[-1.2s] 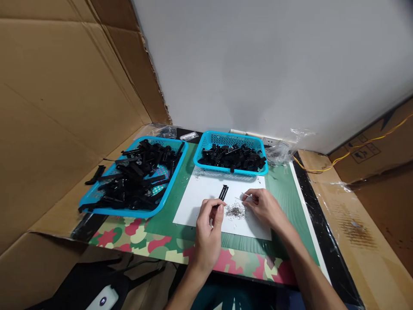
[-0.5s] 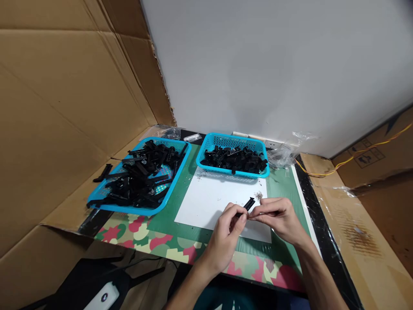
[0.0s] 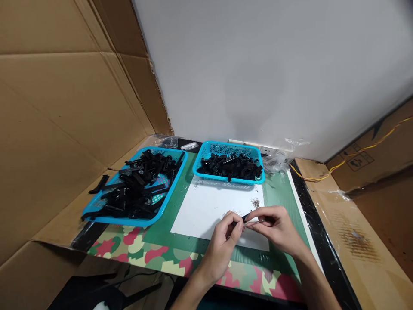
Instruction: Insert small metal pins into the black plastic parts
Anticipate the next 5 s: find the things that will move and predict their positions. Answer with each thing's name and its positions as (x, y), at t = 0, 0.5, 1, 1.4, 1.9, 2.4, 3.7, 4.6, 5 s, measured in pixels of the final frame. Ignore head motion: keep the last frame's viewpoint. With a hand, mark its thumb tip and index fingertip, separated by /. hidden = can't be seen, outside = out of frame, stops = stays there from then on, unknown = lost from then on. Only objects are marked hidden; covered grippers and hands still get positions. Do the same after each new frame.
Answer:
long black plastic part: (244, 220) (243, 211) (246, 213) (248, 214) (251, 215) (252, 213) (260, 230) (262, 229) (243, 210)
thin metal rod tool: hidden hidden (260, 245) (263, 248) (264, 252) (268, 248) hidden hidden (267, 225)
left hand: (243, 221)/(242, 234) (242, 220)/(247, 226) (246, 228)/(244, 208) (247, 230)/(246, 209) (248, 232)/(248, 210) (250, 231)/(250, 210) (260, 234)/(263, 219) (256, 233)/(262, 230) (243, 222)/(240, 215)
right hand: (246, 224)/(245, 226) (250, 220)/(248, 225) (254, 230)/(247, 231) (256, 231)/(249, 230) (256, 232)/(247, 230) (257, 233)/(249, 232) (268, 233)/(263, 235) (270, 229)/(267, 230) (263, 224)/(263, 226)

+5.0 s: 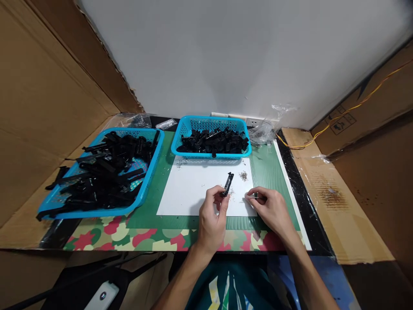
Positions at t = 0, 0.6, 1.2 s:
left hand: (227, 197)/(225, 192) (227, 199)/(232, 193) (227, 201)/(231, 205)
right hand: (249, 196)/(248, 198) (246, 196)/(248, 201) (232, 204)/(232, 206)

